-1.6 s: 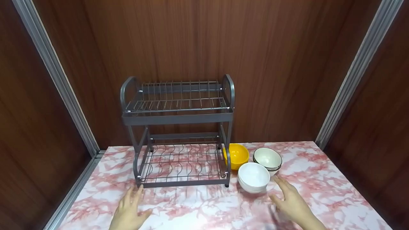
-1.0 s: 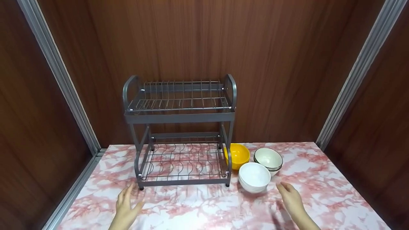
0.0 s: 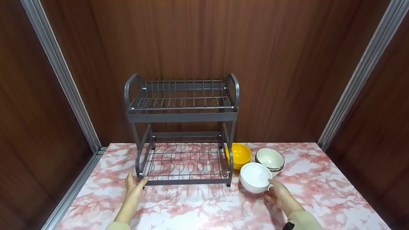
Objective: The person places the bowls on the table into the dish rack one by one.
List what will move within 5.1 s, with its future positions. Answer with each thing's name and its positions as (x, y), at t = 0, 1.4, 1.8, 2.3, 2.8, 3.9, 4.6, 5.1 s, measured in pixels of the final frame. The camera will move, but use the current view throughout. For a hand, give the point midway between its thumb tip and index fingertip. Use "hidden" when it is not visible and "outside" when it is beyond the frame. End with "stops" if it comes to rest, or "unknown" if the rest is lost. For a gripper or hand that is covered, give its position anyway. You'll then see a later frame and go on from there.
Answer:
white bowl: (256, 176) hidden (256, 176) (257, 175) (259, 173) (249, 169) (227, 170) (217, 176)
left hand: (141, 171) (145, 168) (145, 168) (145, 168) (145, 168) (151, 166) (192, 168) (205, 175)

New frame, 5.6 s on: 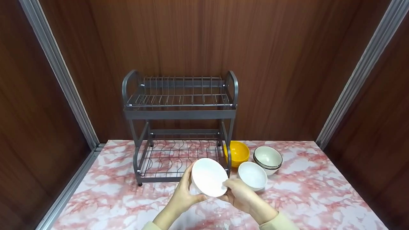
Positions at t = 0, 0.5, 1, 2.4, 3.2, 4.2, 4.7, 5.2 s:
white bowl: (210, 177) (206, 177) (205, 177) (183, 167) (180, 159) (171, 146) (179, 144) (188, 148)
left hand: (205, 175) (203, 174) (202, 173) (180, 164) (178, 156) (176, 143) (184, 143) (193, 148)
right hand: (222, 181) (217, 182) (216, 181) (238, 155) (231, 155) stops

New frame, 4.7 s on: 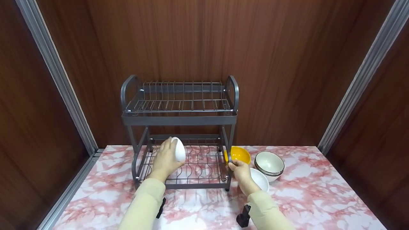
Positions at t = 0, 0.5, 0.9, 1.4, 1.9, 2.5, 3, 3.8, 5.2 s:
white bowl: (178, 149) (187, 154) (185, 156) (185, 156) (184, 156) (185, 156) (186, 157) (186, 157) (189, 160)
left hand: (184, 149) (193, 154) (195, 153) (196, 154) (196, 155) (198, 155) (199, 157) (200, 159) (193, 155)

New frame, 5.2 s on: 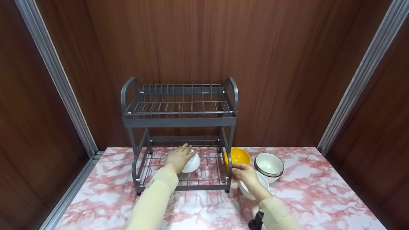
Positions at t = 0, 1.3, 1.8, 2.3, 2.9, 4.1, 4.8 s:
left hand: (192, 156) (160, 155) (147, 153) (140, 155) (138, 159) stops
right hand: (235, 166) (267, 187) (270, 191) stops

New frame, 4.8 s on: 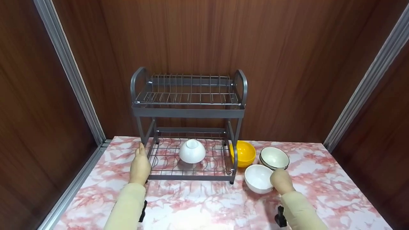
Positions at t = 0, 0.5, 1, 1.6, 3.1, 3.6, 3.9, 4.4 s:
white bowl: (259, 178) (261, 178) (261, 175) (259, 168) (231, 163) (226, 167) (222, 167) (219, 165)
left hand: (145, 148) (145, 148) (145, 148) (149, 142) (207, 152) (217, 162) (213, 163) (210, 163)
right hand: (280, 176) (282, 174) (282, 171) (281, 166) (251, 160) (246, 163) (242, 162) (237, 159)

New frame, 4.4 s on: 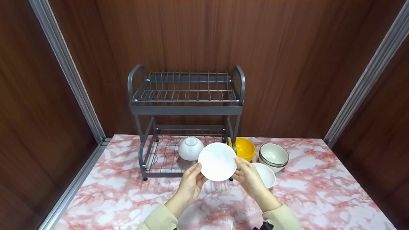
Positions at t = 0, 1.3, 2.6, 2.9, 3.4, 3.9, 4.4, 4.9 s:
white bowl: (217, 162) (204, 163) (223, 148) stops
left hand: (209, 160) (187, 156) (144, 150) stops
right hand: (235, 156) (218, 162) (228, 147) (225, 149) stops

